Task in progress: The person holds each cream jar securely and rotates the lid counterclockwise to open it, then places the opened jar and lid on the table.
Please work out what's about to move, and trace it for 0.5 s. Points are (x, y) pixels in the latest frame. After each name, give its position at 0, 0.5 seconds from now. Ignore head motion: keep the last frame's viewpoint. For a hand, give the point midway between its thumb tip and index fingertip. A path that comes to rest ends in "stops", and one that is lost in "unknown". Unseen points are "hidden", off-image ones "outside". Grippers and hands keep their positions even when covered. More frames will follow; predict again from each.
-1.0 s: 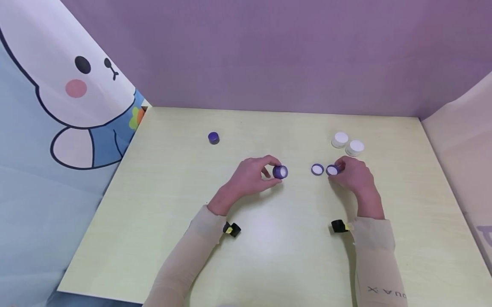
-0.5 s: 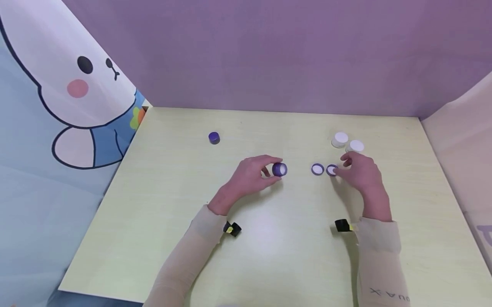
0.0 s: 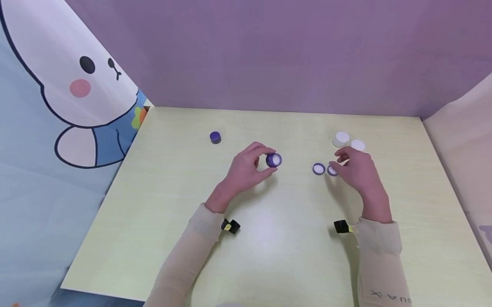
small purple cream jar: (274, 160) (258, 156)
left hand: (274, 162) (258, 157)

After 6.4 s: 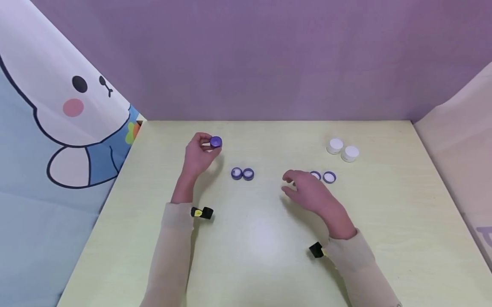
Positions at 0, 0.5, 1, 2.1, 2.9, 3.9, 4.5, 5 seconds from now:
small purple cream jar: (216, 144) (232, 151) (252, 161) (267, 173) (276, 178) (279, 177) (279, 179) (276, 180)
purple jar lid with white liner: (216, 141) (234, 148) (256, 159) (273, 173) (282, 178) (285, 175) (284, 178) (282, 180)
left hand: (215, 144) (232, 151) (253, 161) (267, 174) (277, 179) stops
right hand: (281, 185) (292, 179) (295, 179) (289, 176) (284, 179) (283, 179) (282, 180) (279, 182)

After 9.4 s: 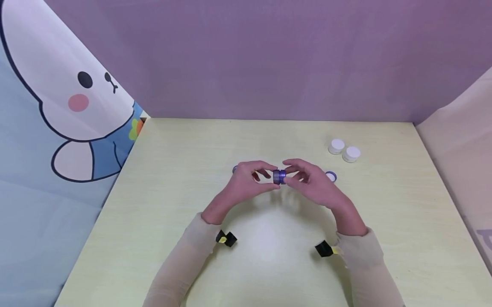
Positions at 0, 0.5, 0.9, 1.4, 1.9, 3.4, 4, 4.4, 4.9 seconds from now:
purple jar lid with white liner: (283, 177) (283, 178) (284, 177) (285, 178) (283, 177) (295, 172) (310, 165) (327, 162) (343, 166)
right hand: (282, 173) (282, 179) (281, 180) (285, 177) (281, 180) (292, 173) (308, 168) (326, 163) (342, 166)

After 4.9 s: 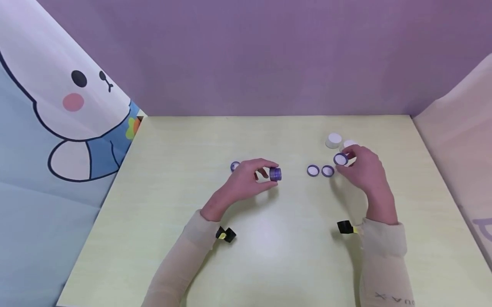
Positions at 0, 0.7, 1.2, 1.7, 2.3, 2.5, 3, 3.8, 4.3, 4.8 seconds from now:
small purple cream jar: (275, 174) (276, 174) (276, 174) (275, 175) (275, 177) (274, 177) (273, 175) (246, 158) (228, 154) (222, 157)
purple jar lid with white liner: (341, 159) (343, 165) (342, 168) (341, 170) stops
left hand: (276, 177) (276, 176) (277, 177) (276, 178) (275, 180) (274, 180) (274, 178) (248, 160) (231, 155) (223, 157)
right hand: (339, 160) (341, 165) (342, 169) (341, 171) (342, 172) (342, 172) (337, 166) (315, 164) stops

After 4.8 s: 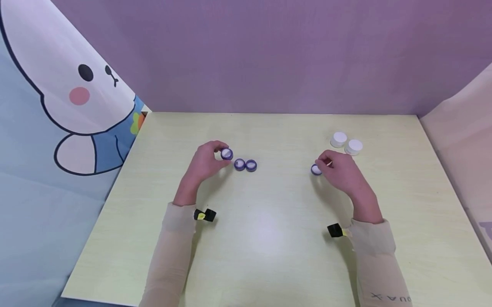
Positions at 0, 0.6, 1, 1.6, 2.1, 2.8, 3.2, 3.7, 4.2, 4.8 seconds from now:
small purple cream jar: (227, 154) (225, 158) (226, 160) (228, 162) stops
left hand: (228, 155) (226, 158) (227, 160) (229, 164) (229, 165) (228, 162) (233, 155) (250, 155) (277, 161) (290, 173)
right hand: (316, 163) (316, 162) (316, 163) (316, 163) (318, 159) (319, 161) (335, 157) (354, 153) (355, 151) (345, 138)

